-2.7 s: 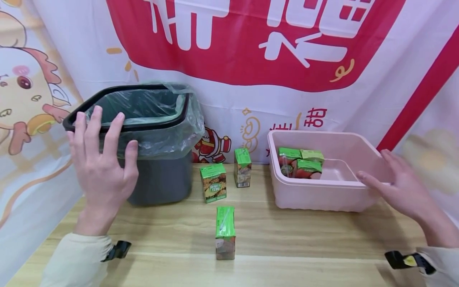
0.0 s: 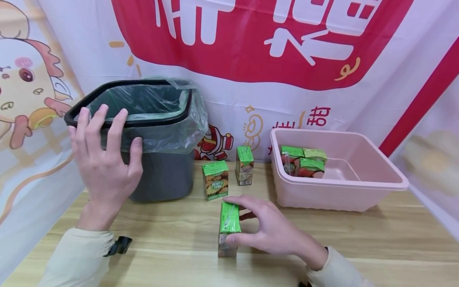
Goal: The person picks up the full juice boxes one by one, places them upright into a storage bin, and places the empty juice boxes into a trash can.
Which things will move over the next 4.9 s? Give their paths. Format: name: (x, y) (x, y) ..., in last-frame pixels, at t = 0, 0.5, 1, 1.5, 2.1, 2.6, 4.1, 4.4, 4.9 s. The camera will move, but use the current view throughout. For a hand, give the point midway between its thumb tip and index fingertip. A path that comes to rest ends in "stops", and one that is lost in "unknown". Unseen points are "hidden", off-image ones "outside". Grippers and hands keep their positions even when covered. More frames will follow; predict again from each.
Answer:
green and red juice box: (229, 229) (235, 212) (227, 187) (213, 150) (196, 108) (169, 85) (156, 102) hidden hidden
right hand: (221, 217) (230, 199) (229, 172) (227, 134) (220, 92) (188, 70) (149, 98) stops

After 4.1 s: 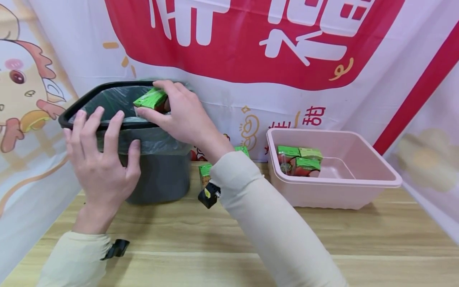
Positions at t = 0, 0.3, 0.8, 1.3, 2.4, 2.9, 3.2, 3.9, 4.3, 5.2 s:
green and yellow juice box: (242, 151) (242, 151) (242, 151) (242, 151) (242, 151) (241, 164) (242, 164) (239, 165) (238, 157) (232, 127)
right hand: (145, 99) (145, 100) (145, 100) (185, 92) (229, 142) (233, 149) (236, 152) (235, 153) (234, 149) (231, 116)

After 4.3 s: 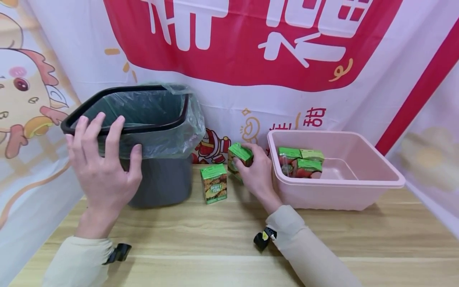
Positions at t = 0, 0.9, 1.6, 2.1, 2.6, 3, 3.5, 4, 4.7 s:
green and yellow juice box: (239, 159) (231, 129) (220, 87) (191, 75) (158, 85) (144, 98) (144, 108) (145, 109) hidden
right hand: (235, 151) (231, 119) (221, 79) (196, 68) (160, 79) (142, 91) (141, 104) stops

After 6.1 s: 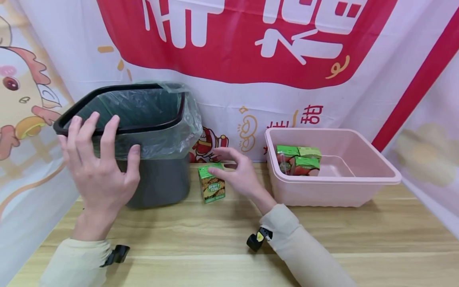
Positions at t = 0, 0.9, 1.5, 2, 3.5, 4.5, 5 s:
green and yellow juice box: (212, 183) (213, 182) (218, 168) (220, 158) (201, 76) (144, 100) (145, 109)
right hand: (207, 159) (208, 171) (216, 156) (220, 146) (211, 68) (146, 91) (144, 105)

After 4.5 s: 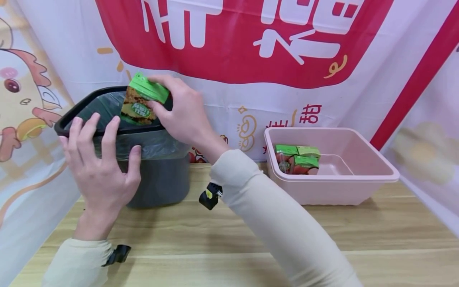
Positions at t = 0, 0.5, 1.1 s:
green and yellow juice box: (143, 100) (144, 110) (149, 120)
right hand: (146, 92) (144, 105) unknown

